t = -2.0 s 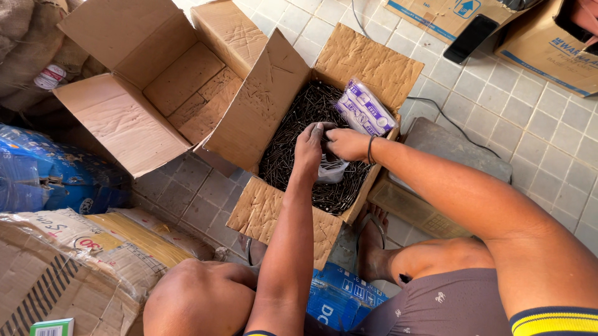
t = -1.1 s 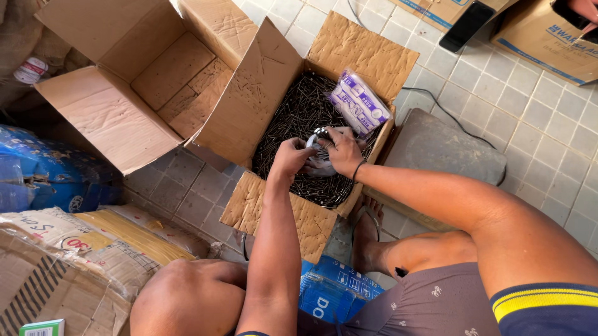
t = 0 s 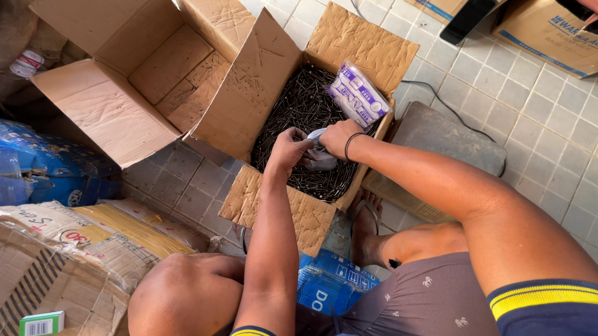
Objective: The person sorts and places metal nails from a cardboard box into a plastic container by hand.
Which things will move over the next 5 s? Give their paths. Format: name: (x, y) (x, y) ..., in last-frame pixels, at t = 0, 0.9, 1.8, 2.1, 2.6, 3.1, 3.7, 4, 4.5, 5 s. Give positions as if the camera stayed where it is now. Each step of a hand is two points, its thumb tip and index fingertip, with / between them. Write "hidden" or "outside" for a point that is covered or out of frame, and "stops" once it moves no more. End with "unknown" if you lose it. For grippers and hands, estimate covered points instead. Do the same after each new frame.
handful of metal nails: hidden hidden hidden hidden hidden (314, 92) (309, 95) (303, 108) (302, 117) (306, 117)
left hand: (316, 143)/(309, 140) (316, 145)/(311, 143) (276, 119)/(276, 128) (274, 117)/(275, 125) (275, 120)/(275, 128) (278, 119)/(280, 124) (282, 95)/(302, 98) (276, 96)/(283, 98) (273, 104)/(283, 109) (269, 95)/(292, 102)
right hand: (327, 141)/(331, 146) (339, 149)/(337, 153) (304, 110)/(291, 96) (300, 102)/(289, 103) (300, 101)/(295, 103) (315, 95)/(312, 90) (314, 87)/(323, 82) (314, 105)/(318, 100) (308, 123)/(306, 108) (329, 85)/(317, 106)

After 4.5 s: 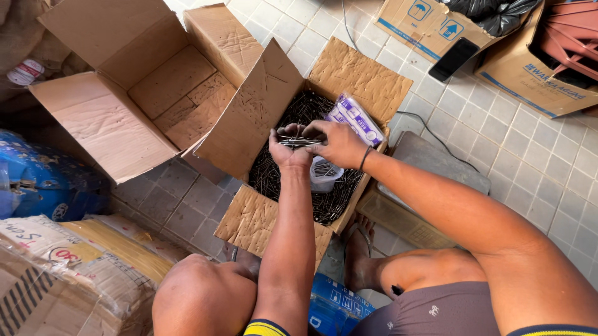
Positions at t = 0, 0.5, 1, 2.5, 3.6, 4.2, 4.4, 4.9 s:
handful of metal nails: (300, 141) (304, 141) (307, 139) (325, 146) hidden hidden hidden hidden
left hand: (271, 127)/(281, 133) (269, 119)/(292, 127) (302, 129)/(297, 117) (309, 121)/(313, 128) (314, 166)/(307, 168) (317, 165)/(309, 168) (314, 163)/(309, 166) (309, 161)/(305, 164)
right hand: (307, 148)/(306, 134) (329, 113)/(315, 132) (331, 111)/(322, 115) (326, 155)/(324, 159) (320, 172)/(316, 176) (328, 175)/(326, 178) (323, 178)/(321, 181) (325, 131)/(326, 129)

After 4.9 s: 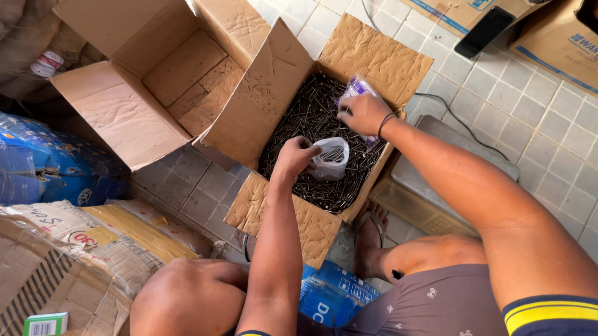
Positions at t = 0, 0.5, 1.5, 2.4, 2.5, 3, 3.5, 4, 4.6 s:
handful of metal nails: hidden hidden hidden hidden (322, 118) (300, 106) (299, 129) (298, 132) (292, 132)
left hand: (320, 148)/(316, 151) (298, 123)/(297, 132) (293, 121)/(295, 127) (284, 121)/(286, 127) (283, 120)/(286, 126) (269, 113)/(290, 118) (274, 121)/(283, 113) (273, 121)/(281, 117) (268, 125)/(275, 121)
right hand: (338, 116)/(339, 114) (331, 130)/(316, 112) (323, 125)/(312, 125) (330, 117)/(324, 122) (329, 107)/(323, 112) (301, 106)/(303, 99) (306, 122)/(307, 117) (308, 141)/(298, 122) (300, 129)/(299, 113)

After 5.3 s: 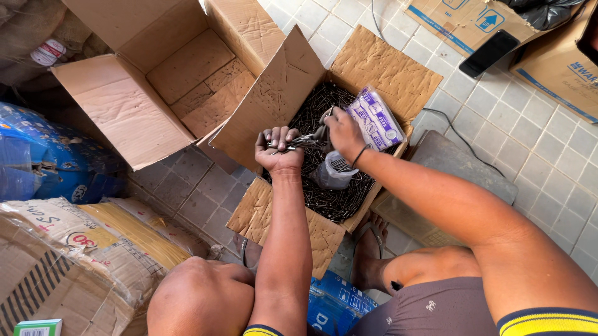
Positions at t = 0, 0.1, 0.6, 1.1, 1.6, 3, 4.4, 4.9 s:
handful of metal nails: (295, 143) (299, 144) (307, 142) (304, 132) (301, 131) (308, 136) (314, 140) (321, 140)
left hand: (261, 132)/(266, 139) (269, 128)/(272, 136) (273, 115)/(286, 123) (292, 110)/(301, 101) (276, 103)/(290, 98) (296, 95)/(304, 94) (304, 98)/(328, 98) (323, 106)/(333, 104)
right hand: (314, 119)/(313, 124) (327, 116)/(323, 119) (315, 133)/(308, 135) (301, 150)/(310, 128) (295, 137)/(304, 130) (303, 150)/(306, 152) (300, 157)/(305, 152) (312, 149)/(315, 146)

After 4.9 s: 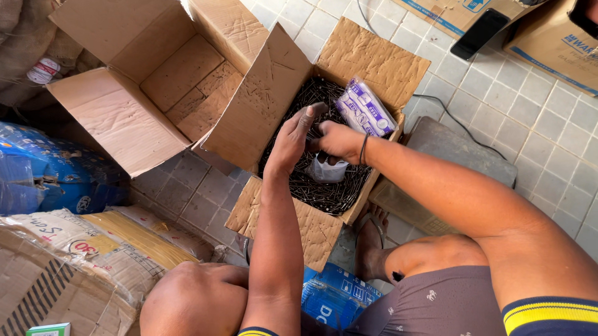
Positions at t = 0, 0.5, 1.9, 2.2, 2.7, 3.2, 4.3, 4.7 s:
handful of metal nails: (315, 136) (341, 132) hidden hidden hidden hidden hidden hidden
left hand: (311, 102)/(322, 100) (324, 153)/(312, 160) (322, 150)/(319, 159) (328, 156)/(319, 160) (325, 160)/(315, 156) (324, 163)/(322, 163) (325, 161)/(319, 166) (317, 133)/(309, 154)
right hand: (306, 146)/(309, 143) (332, 133)/(332, 126) (331, 138)/(332, 142) (345, 154)/(342, 144) (356, 156)/(350, 154) (336, 163)/(325, 160) (328, 135)/(330, 138) (332, 115)/(325, 97)

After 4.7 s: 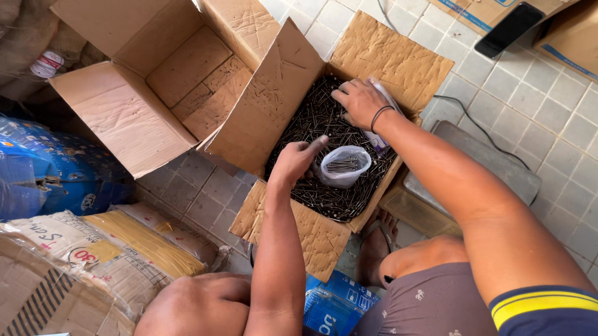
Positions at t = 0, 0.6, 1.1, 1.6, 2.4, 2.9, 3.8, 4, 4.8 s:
handful of metal nails: hidden hidden hidden hidden hidden hidden (357, 97) (357, 92) (328, 129)
left hand: (328, 138)/(319, 158) (316, 130)/(312, 146) (315, 133)/(314, 143) (308, 131)/(308, 139) (298, 128)/(300, 134) (296, 127)/(298, 133) (310, 120)/(311, 127) (317, 111)/(320, 119) (296, 111)/(316, 104)
right hand: (344, 115)/(338, 96) (373, 87)/(377, 90) (359, 118)/(347, 92) (342, 126)/(336, 87) (343, 116)/(337, 107) (341, 112)/(336, 112) (359, 96)/(365, 93) (361, 90)/(370, 85) (334, 124)/(333, 121)

